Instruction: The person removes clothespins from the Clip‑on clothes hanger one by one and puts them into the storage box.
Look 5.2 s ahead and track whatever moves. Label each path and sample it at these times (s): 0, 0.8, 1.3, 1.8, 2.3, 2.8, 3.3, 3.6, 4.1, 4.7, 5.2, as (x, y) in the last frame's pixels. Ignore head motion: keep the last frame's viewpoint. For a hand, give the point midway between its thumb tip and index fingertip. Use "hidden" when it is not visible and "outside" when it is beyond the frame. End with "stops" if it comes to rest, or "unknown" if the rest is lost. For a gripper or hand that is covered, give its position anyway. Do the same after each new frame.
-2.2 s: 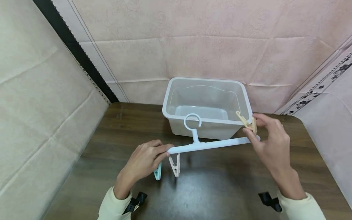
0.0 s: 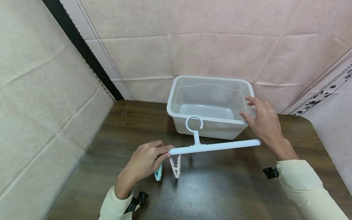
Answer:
light blue clip hanger: (197, 147) (199, 148) (201, 151) (203, 153) (205, 155) (208, 157) (211, 158) (217, 154) (223, 153) (228, 152) (230, 147)
dark teal clothespin: hidden hidden hidden hidden hidden hidden hidden hidden (152, 158) (155, 154) (156, 149)
light turquoise clothespin: (158, 173) (159, 173) (160, 174) (160, 174) (161, 175) (163, 176) (165, 174) (168, 165) (175, 163) (178, 160) (180, 155)
pale pink clothespin: (176, 168) (177, 168) (178, 169) (179, 171) (180, 172) (181, 173) (183, 173) (187, 167) (194, 166) (197, 162) (199, 158)
left hand: (171, 153) (172, 153) (174, 153) (175, 154) (176, 155) (179, 156) (178, 151) (170, 142) (153, 134) (147, 132) (153, 141)
right hand: (243, 107) (241, 115) (232, 130) (230, 147) (231, 157) (234, 161) (238, 161) (245, 160) (251, 160) (255, 158) (258, 153)

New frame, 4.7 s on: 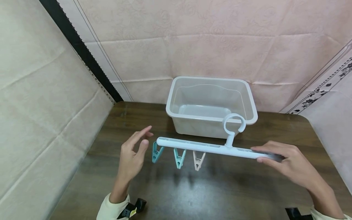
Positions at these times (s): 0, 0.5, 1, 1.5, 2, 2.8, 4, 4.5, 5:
dark teal clothespin: (156, 154) (157, 149) (158, 150) (160, 151) (160, 152) (162, 153) (168, 148) (163, 145) (158, 133)
light turquoise clothespin: (179, 159) (181, 154) (182, 155) (183, 155) (183, 154) (184, 154) (190, 156) (191, 152) (193, 154)
pale pink clothespin: (198, 161) (200, 157) (202, 157) (203, 157) (203, 157) (204, 158) (210, 160) (211, 156) (212, 158)
left hand: (149, 133) (154, 141) (160, 147) (162, 145) (161, 146) (166, 150) (167, 150) (162, 148) (157, 137)

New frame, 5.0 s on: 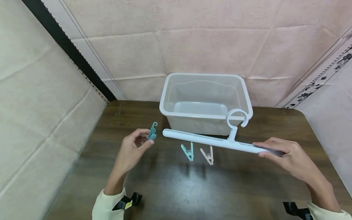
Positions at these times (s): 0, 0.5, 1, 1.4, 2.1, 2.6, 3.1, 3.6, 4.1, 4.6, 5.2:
dark teal clothespin: (152, 133) (163, 116) (174, 107) (181, 103) hidden hidden hidden hidden hidden hidden hidden
left hand: (151, 137) (163, 119) (175, 109) (181, 105) (180, 105) (179, 106) (166, 111) (159, 126) (159, 139) (166, 149) (176, 155)

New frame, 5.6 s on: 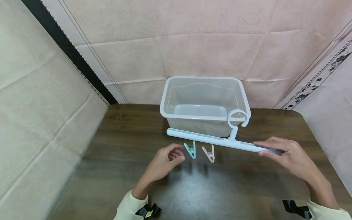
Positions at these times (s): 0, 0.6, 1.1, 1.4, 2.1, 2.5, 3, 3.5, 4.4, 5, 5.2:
light turquoise clothespin: (191, 151) (192, 151) (190, 150) (187, 148) (185, 148) (185, 147) (185, 144) (182, 146) (180, 140) (175, 127) (173, 120)
left hand: (183, 152) (196, 151) (195, 152) (190, 152) (183, 152) (182, 147) (182, 146) (179, 147) (177, 139) (174, 125) (172, 119)

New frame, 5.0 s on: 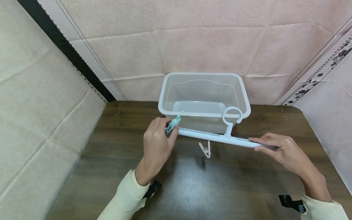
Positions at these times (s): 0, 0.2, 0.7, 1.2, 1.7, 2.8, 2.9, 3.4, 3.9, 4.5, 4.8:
light turquoise clothespin: (173, 125) (171, 117) (171, 108) (173, 103) (175, 100) (178, 97) (178, 98) (178, 100) hidden hidden hidden
left hand: (172, 123) (170, 117) (170, 108) (173, 104) (174, 101) (177, 98) (177, 99) (177, 101) (178, 103) (179, 103) (182, 103)

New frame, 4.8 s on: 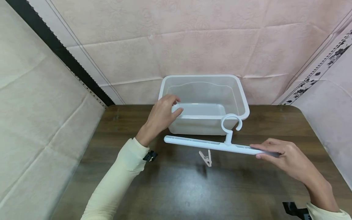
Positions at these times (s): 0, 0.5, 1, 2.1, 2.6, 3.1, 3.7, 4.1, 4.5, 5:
light blue clip hanger: (228, 147) (228, 146) (227, 145) (225, 144) (224, 142) (223, 141) (222, 140) stops
pale pink clothespin: (207, 159) (207, 158) (207, 157) (205, 156) (203, 154) (202, 153) stops
left hand: (180, 106) (183, 108) (187, 115) (185, 133) (186, 145) (192, 155) (195, 152) (199, 151) (201, 151) (203, 153)
right hand: (254, 153) (253, 151) (253, 151) (249, 149) (248, 148) (249, 147) (248, 145) stops

